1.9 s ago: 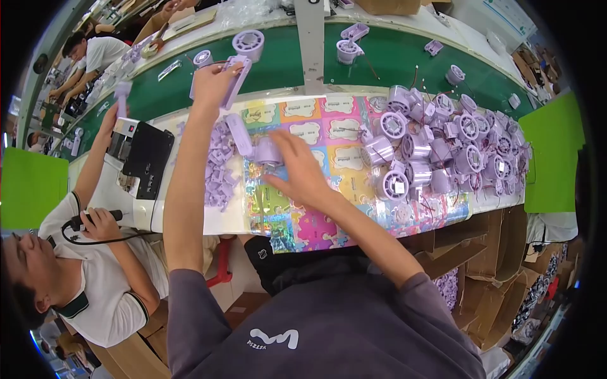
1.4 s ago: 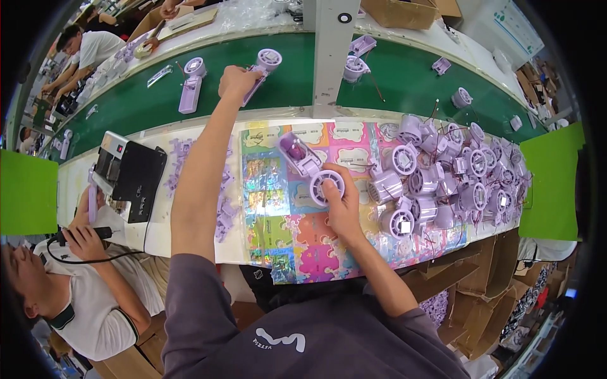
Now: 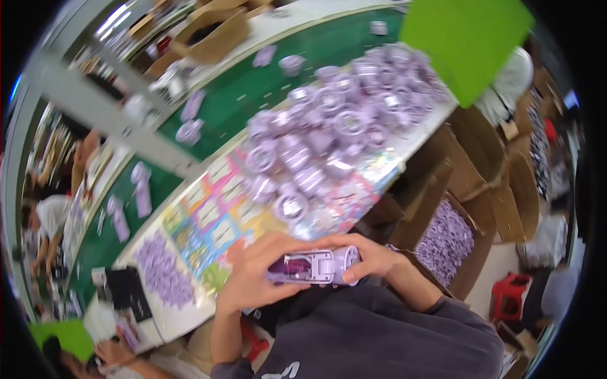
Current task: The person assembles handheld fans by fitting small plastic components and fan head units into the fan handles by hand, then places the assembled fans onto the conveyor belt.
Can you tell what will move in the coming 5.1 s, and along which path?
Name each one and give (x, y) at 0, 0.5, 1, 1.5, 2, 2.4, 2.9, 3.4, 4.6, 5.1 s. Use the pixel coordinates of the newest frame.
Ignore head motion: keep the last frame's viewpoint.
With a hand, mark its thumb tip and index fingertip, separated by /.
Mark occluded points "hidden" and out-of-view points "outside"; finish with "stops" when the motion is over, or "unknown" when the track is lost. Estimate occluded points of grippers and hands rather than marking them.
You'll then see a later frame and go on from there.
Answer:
purple fan with open handle: (315, 266) (507, 165) hidden hidden hidden hidden hidden hidden hidden hidden
purple fan head with wires: (189, 133) (189, 133) (189, 133) (189, 133) (189, 133) (189, 133) (176, 148) (186, 205) (199, 231) (203, 235)
left hand: (302, 281)/(303, 239) (203, 230)/(200, 227) (212, 237)/(212, 235) (208, 241)/(208, 242) (223, 237)/(221, 233) (223, 220)/(222, 217) (183, 153)/(167, 141) (200, 205)/(178, 196) (217, 230)/(199, 214) (220, 238)/(205, 219)
right hand: (345, 277)/(310, 244) (514, 171)/(507, 164) (494, 93)/(490, 90) (501, 111)/(497, 105) (495, 111)/(491, 108) (471, 109)/(471, 124) (239, 261)/(244, 257) (233, 243)/(241, 244) (207, 205)/(204, 198) (225, 225)/(218, 216)

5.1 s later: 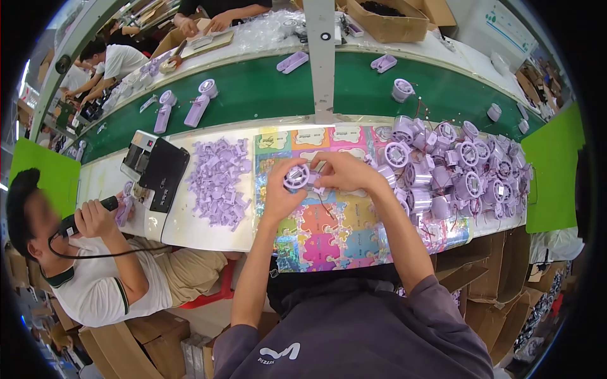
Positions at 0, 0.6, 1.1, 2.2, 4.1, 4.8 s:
purple fan head with wires: (297, 177) (298, 178) (293, 202) (308, 232) (353, 192) (383, 218)
purple fan handle shell: (292, 63) (292, 63) (292, 63) (292, 63) (301, 154) (330, 192)
left hand: (302, 189)/(303, 164) (302, 189)/(305, 163) (300, 192)/(289, 183) (299, 211)/(300, 210) (291, 185)/(275, 153) (321, 209)/(315, 180)
right hand: (317, 182)/(313, 168) (311, 172)/(316, 164) (305, 185)/(310, 162) (312, 217)/(309, 209) (310, 222)/(312, 192) (359, 236)/(358, 210)

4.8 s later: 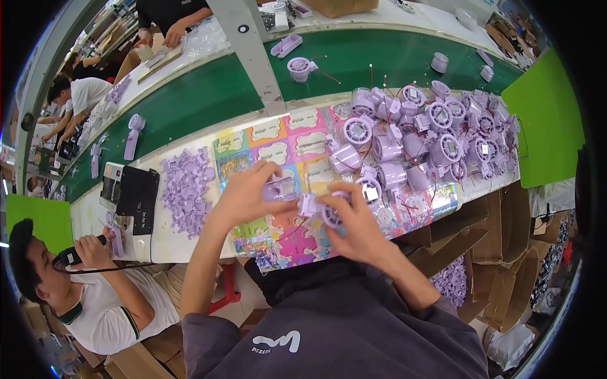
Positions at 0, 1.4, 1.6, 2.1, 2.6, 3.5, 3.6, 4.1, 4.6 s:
purple fan head with wires: (334, 210) (184, 105) (191, 80) (167, 101) stops
purple fan handle shell: (278, 189) (204, 126) (207, 118) (193, 104) stops
purple fan head with wires: (300, 69) (300, 69) (300, 69) (300, 69) (300, 69) (300, 69) (300, 69) (193, 92) (221, 196)
purple fan handle shell: (286, 45) (286, 45) (286, 45) (286, 45) (268, 34) (253, 142) stops
left hand: (287, 204)/(275, 175) (211, 114)/(206, 119) (209, 109)/(204, 114) (205, 88)/(193, 85) (256, 58)/(247, 42) (251, 96)/(250, 77) (253, 91)/(256, 69) (211, 120)/(200, 95) (242, 210)/(235, 175)
right hand: (329, 225)/(320, 200) (253, 222)/(239, 197) (222, 204)/(212, 179) (216, 188)/(204, 178) (206, 205)/(201, 199) (209, 199)/(199, 186) (207, 203)/(193, 188) (209, 194)/(206, 180) (276, 230)/(275, 203)

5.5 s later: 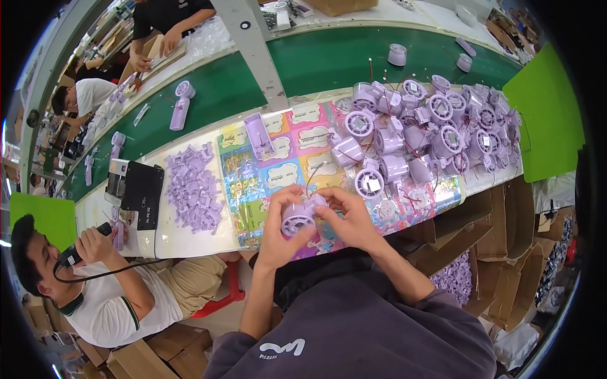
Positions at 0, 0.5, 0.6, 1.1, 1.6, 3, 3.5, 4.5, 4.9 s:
purple fan head with wires: (298, 221) (292, 225) (290, 224) (305, 190) (323, 190) (320, 190) (228, 97) (205, 75) (205, 75)
purple fan handle shell: (258, 136) (258, 136) (258, 136) (258, 136) (281, 169) (290, 200) (223, 131) (204, 98) (204, 98)
small purple plastic clip: (318, 201) (302, 207) (297, 206) (313, 167) (300, 191) hidden hidden hidden hidden
left hand: (312, 223)/(304, 201) (291, 213)/(290, 210) (286, 210)/(286, 209) (267, 162)/(270, 145) (272, 185)/(273, 159) (304, 205)/(306, 185) (230, 115)/(228, 119) (256, 126)/(253, 120) (265, 126)/(263, 124)
right hand: (316, 210)/(313, 194) (302, 215)/(296, 202) (299, 214)/(294, 200) (297, 210)/(307, 180) (315, 207)/(326, 169) (334, 208)/(314, 173) (307, 211)/(304, 192) (308, 207)/(307, 198) (308, 207)/(306, 199)

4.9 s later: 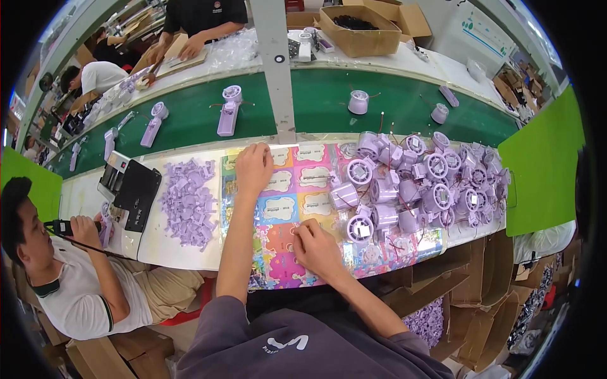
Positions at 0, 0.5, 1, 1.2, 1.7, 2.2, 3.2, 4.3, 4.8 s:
purple fan head with wires: (358, 101) (358, 101) (358, 101) (358, 101) (358, 101) (331, 99) (265, 237) (283, 252) (280, 252)
left hand: (267, 154)/(266, 153) (282, 163)/(280, 163) (286, 172)/(285, 167) (283, 172)/(282, 165) (305, 175)/(306, 170) (335, 106)/(330, 86) (243, 215)/(265, 211) (288, 237)/(290, 233) (286, 237)/(289, 235)
right hand: (297, 240)/(297, 233) (280, 229)/(279, 222) (215, 190)/(207, 180) (213, 188)/(207, 177) (287, 241)/(293, 225) (279, 245)/(291, 231) (281, 235)/(289, 223) (295, 248)/(297, 230) (293, 248)/(295, 232)

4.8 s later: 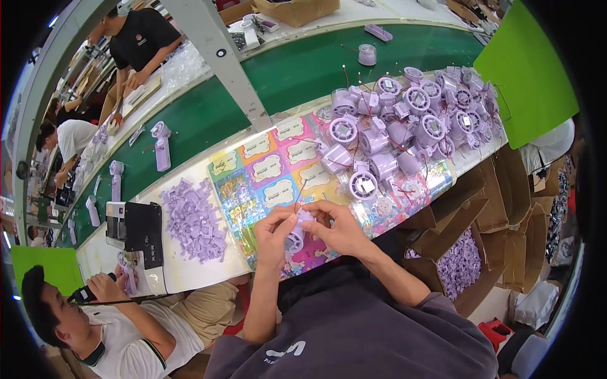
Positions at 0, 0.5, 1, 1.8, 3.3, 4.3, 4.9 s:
purple fan head with wires: (294, 236) (300, 240) (280, 145) (301, 128) stops
small purple plastic clip: (305, 216) (314, 221) (290, 127) hidden hidden hidden hidden
small purple plastic clip: hidden hidden hidden hidden hidden (219, 186) (239, 168)
left hand: (294, 219)/(296, 216) (301, 227)/(301, 221) (282, 128)/(280, 126) (253, 179)/(252, 177) (262, 185)/(253, 170) (266, 187)/(254, 169) (264, 183)/(253, 172)
right hand: (304, 228)/(301, 211) (311, 232)/(307, 213) (306, 221)/(306, 215) (309, 222)/(310, 218) (218, 189)/(222, 182) (214, 185)/(221, 177) (239, 170)/(243, 160)

